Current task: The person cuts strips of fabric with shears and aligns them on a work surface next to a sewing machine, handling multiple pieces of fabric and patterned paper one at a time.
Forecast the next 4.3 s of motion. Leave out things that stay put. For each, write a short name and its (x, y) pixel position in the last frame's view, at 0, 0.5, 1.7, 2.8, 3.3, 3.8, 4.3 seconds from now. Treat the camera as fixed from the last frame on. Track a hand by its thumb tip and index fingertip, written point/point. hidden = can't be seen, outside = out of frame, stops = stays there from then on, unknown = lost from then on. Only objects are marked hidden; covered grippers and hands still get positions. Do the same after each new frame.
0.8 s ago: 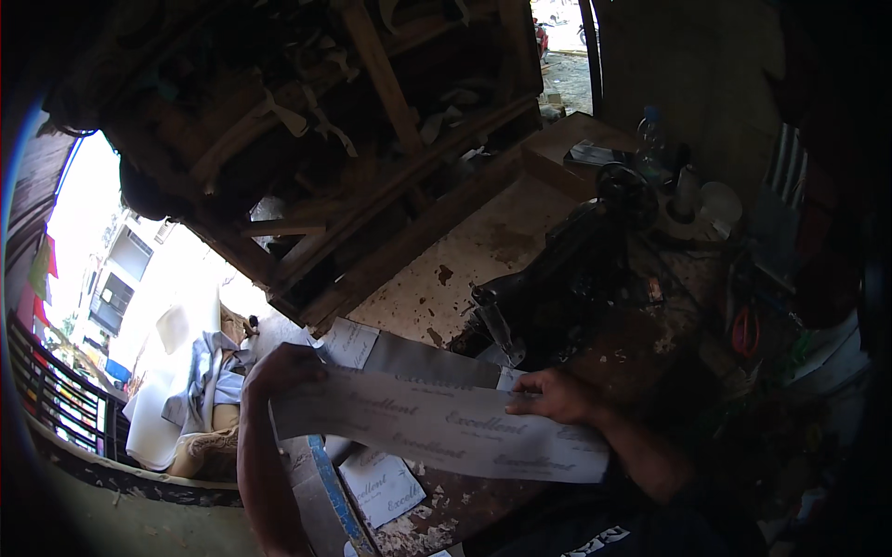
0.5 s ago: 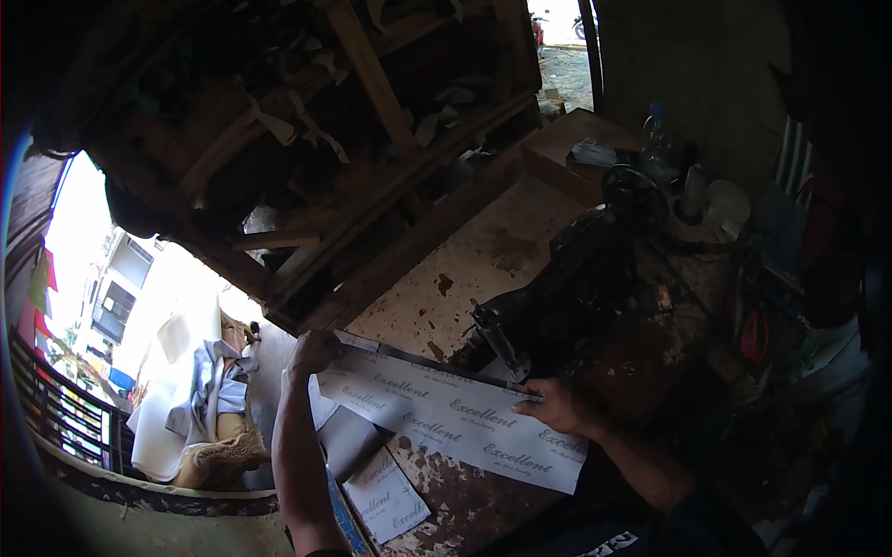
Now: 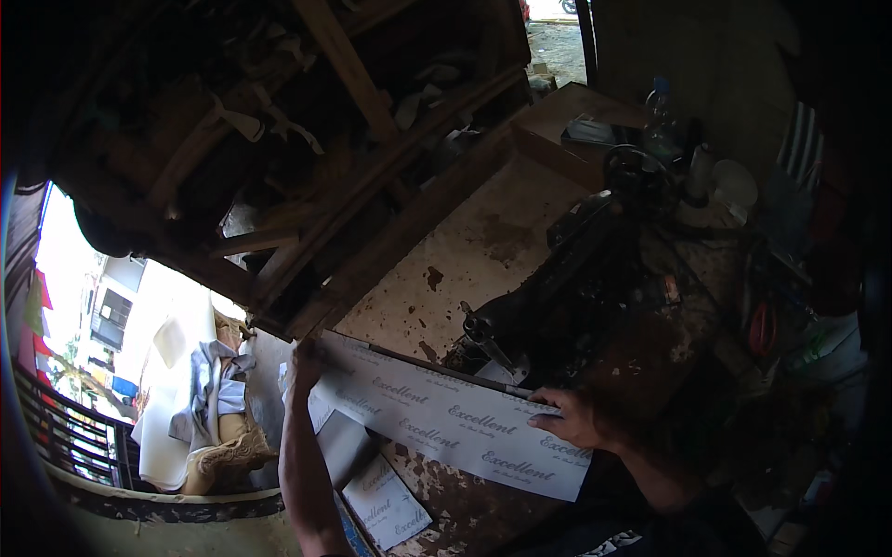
gray fabric strip with white printed backing: (449, 418) (435, 421) (415, 459) (424, 439) (429, 432) (426, 432) (423, 446)
dark gray fabric strip: (439, 369) (426, 368) (441, 429) (474, 394) stops
left hand: (323, 347)/(315, 342) (306, 361)/(299, 353) (455, 469)/(418, 434) (426, 435)/(398, 409) (437, 420)/(406, 394) (423, 442)/(404, 425) (484, 527)/(450, 500)
right hand: (529, 413)/(533, 399) (543, 414)/(527, 404) (495, 467)/(483, 432) (446, 389)/(439, 352) unknown

